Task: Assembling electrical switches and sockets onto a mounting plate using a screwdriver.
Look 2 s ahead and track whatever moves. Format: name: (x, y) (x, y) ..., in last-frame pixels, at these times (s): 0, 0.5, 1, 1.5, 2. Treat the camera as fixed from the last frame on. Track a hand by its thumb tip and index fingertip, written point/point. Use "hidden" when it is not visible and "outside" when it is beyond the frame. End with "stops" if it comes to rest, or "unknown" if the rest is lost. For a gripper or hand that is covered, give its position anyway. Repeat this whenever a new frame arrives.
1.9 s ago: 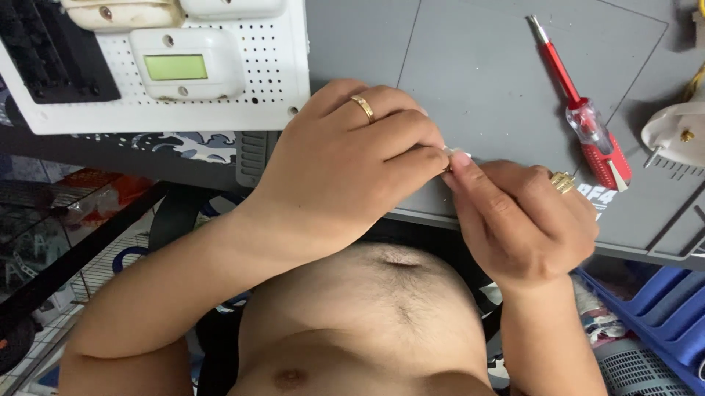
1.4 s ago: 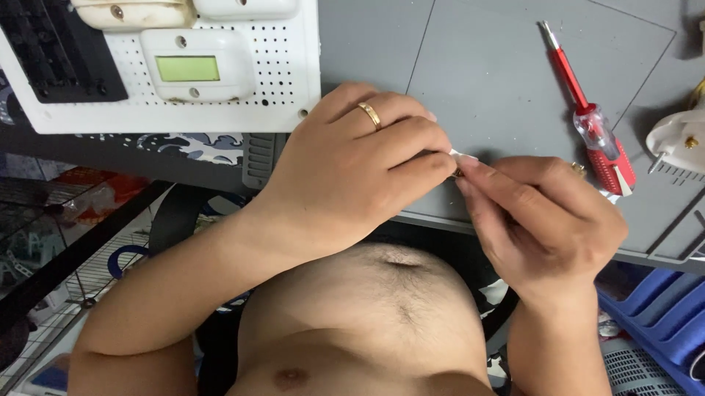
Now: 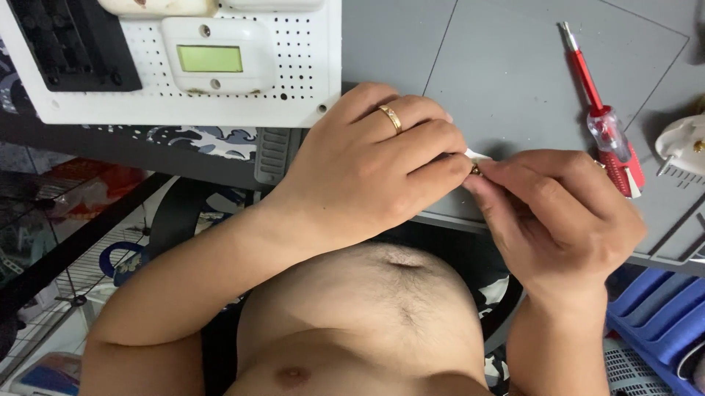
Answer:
red tester screwdriver: (601, 118) (601, 118) (595, 121) (614, 204) (580, 236)
right hand: (470, 167)/(486, 168) (477, 163)/(489, 170) (595, 168)/(629, 145) (664, 272)/(677, 220) (604, 360)/(613, 272)

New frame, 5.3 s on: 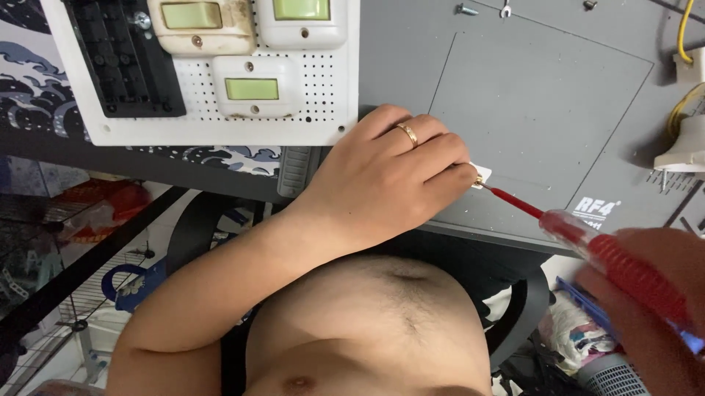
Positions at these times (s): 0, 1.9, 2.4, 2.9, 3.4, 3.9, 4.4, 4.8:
red tester screwdriver: (564, 227) (544, 236) (553, 234) (546, 240) (682, 218) (555, 136) (556, 143) (556, 143)
left hand: (460, 146)/(445, 177) (458, 153)/(438, 181) (458, 153)/(439, 181) (463, 158)/(437, 183) (469, 162)/(455, 182) (492, 173)/(477, 183) (492, 174)/(471, 187) (497, 178)/(473, 182)
right hand: (581, 328)/(573, 271) (562, 290)/(591, 245) (581, 279)/(600, 243) (558, 273)/(580, 250) (664, 223)/(661, 283) (578, 124)/(606, 112) outside (619, 10)/(635, 1)

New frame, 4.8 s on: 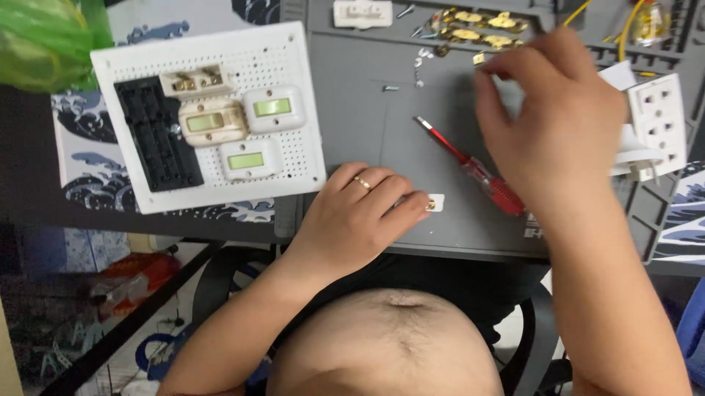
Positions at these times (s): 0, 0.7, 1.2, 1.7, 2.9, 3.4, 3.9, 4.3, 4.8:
small brass terminal clip: (479, 59) (471, 203) stops
small silver fuse link: (424, 53) (424, 53) (426, 49) hidden hidden hidden (447, 274) (436, 273) (428, 280)
left hand: (428, 198)/(411, 204) (409, 203)/(400, 202) (404, 202)/(395, 203) (403, 200)/(394, 205) (398, 205)/(388, 209) (408, 215)/(407, 215) (441, 283)/(439, 273) (434, 272)/(436, 268) (423, 276)/(421, 277)
right hand: (486, 73)/(490, 67) (478, 204)/(482, 192) (451, 57)/(440, 51) (447, 58)/(441, 62) (451, 65)/(459, 69) (498, 239)/(503, 234) (451, 275)/(458, 271) (440, 279)/(447, 265) (434, 281)/(432, 279)

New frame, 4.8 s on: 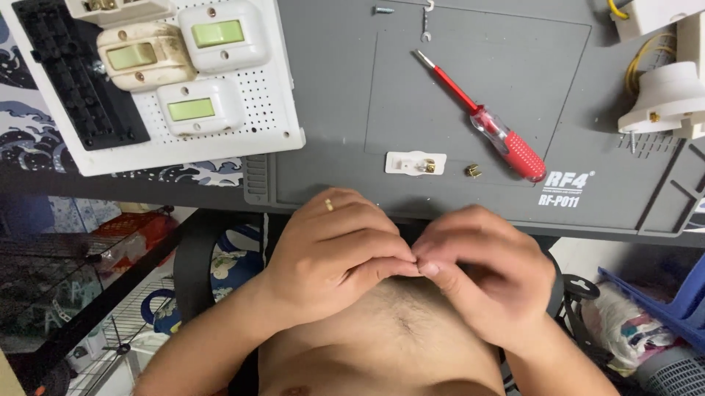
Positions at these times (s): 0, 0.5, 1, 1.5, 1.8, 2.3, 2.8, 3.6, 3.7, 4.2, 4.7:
small brass terminal clip: (473, 171) (473, 171) (473, 171) (473, 171) (473, 171) (473, 171) (473, 171) (473, 169) (473, 181) (412, 175) (411, 174)
small silver fuse link: (418, 262) (413, 242) (413, 228) (410, 170) (411, 169) (418, 165) (418, 165) hidden hidden hidden hidden
left hand: (412, 256)/(410, 256) (404, 234)/(405, 238) (396, 215)/(408, 220) (391, 163)/(389, 163) (403, 144)/(400, 147) (404, 149)/(400, 156) (402, 147)/(398, 160) (407, 165)/(405, 165) (409, 166)/(406, 164) (412, 171)/(397, 166) (420, 177)/(405, 143)
right hand: (425, 261)/(424, 258) (433, 246)/(429, 243) (429, 224)/(431, 223) (436, 166)/(429, 172) (431, 162)/(425, 167) (452, 168)/(449, 165) (548, 171)/(542, 171) (488, 179)/(479, 166) (485, 179)/(480, 181) (425, 171)/(425, 165) (423, 167)/(423, 164)

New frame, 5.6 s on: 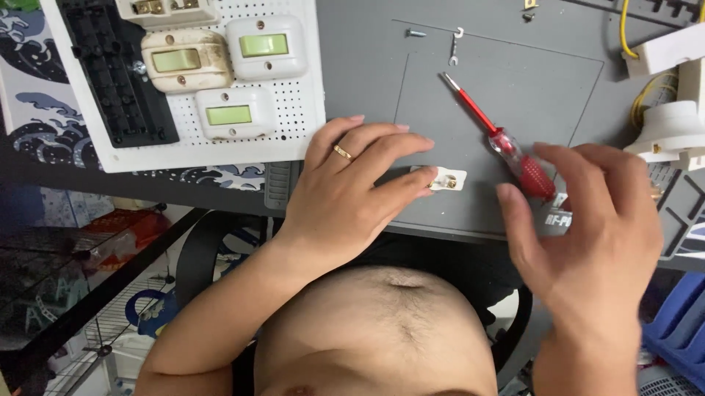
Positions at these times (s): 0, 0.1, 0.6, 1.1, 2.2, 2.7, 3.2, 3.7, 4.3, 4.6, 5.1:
red tester screwdriver: (501, 142) (502, 140) (539, 230) (507, 225) (633, 177) (502, 197) (483, 202) (504, 169) (512, 153) (494, 168) (517, 153)
right hand: (512, 181)/(541, 149) (510, 187)/(543, 157) (597, 278)/(599, 227) (543, 256)/(550, 229) (585, 171)/(591, 158) (485, 172)/(453, 173) (494, 151)/(445, 168) (489, 159)/(463, 141) (491, 156)/(461, 145) (469, 172)/(453, 169) (495, 148)/(477, 136)

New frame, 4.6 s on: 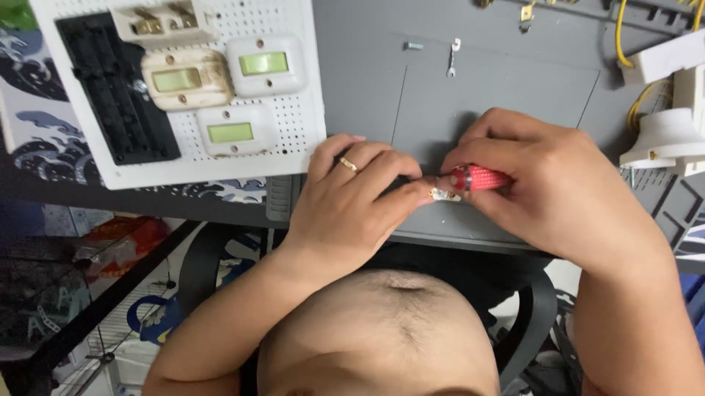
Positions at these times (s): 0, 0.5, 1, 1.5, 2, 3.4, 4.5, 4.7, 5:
red tester screwdriver: (488, 178) (511, 163) (506, 182) (484, 186) (478, 215) (440, 223) (588, 235) (568, 249) (514, 239)
left hand: (432, 185)/(422, 191) (424, 180)/(420, 186) (425, 182)/(422, 189) (424, 186)/(423, 186) (416, 172)/(411, 183) (415, 181)/(424, 171) (430, 189)/(419, 179) (424, 188)/(419, 187) (424, 190)/(414, 183)
right hand: (464, 181)/(449, 178) (489, 158)/(472, 146) (485, 175)/(467, 162) (485, 168)/(466, 153) (455, 183)/(439, 189) (459, 174)/(442, 194) (584, 247)/(576, 190) (627, 281)/(575, 270) (541, 302)/(551, 233)

